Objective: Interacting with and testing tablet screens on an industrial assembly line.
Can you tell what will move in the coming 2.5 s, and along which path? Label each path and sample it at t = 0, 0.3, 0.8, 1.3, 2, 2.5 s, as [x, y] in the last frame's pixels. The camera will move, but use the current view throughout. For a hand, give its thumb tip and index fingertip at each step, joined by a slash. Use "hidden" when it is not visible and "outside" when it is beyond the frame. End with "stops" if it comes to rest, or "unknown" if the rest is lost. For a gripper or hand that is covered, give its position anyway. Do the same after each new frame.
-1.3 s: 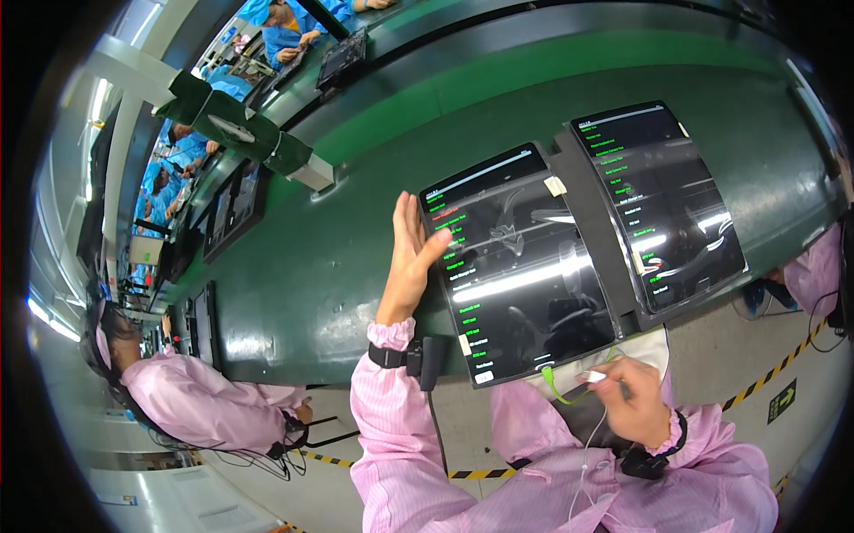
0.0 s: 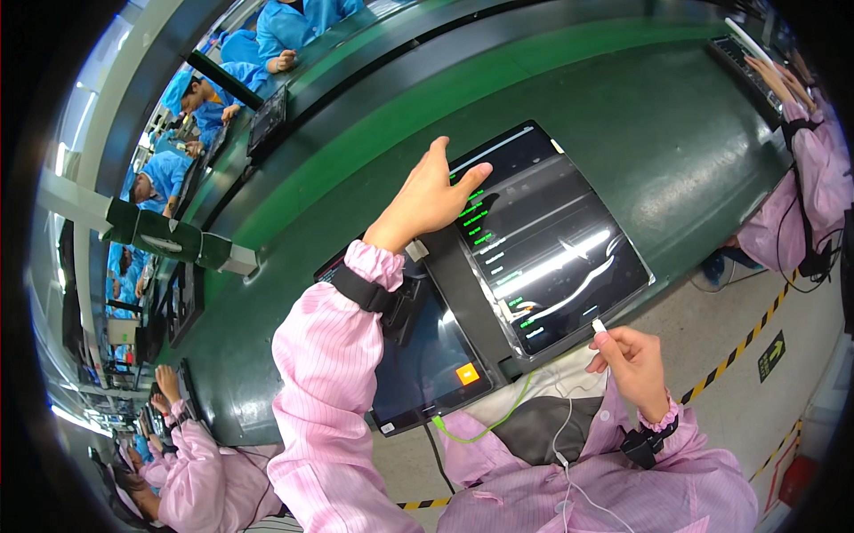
left hand: [488, 168]/[443, 142] [491, 176]/[448, 153] [490, 182]/[449, 151] [499, 254]/[446, 166] [453, 358]/[439, 302] [507, 395]/[517, 354]
right hand: [598, 337]/[590, 347] [601, 329]/[594, 346] [598, 326]/[599, 347] [605, 346]/[604, 347] [563, 470]/[552, 461] [572, 452]/[564, 449]

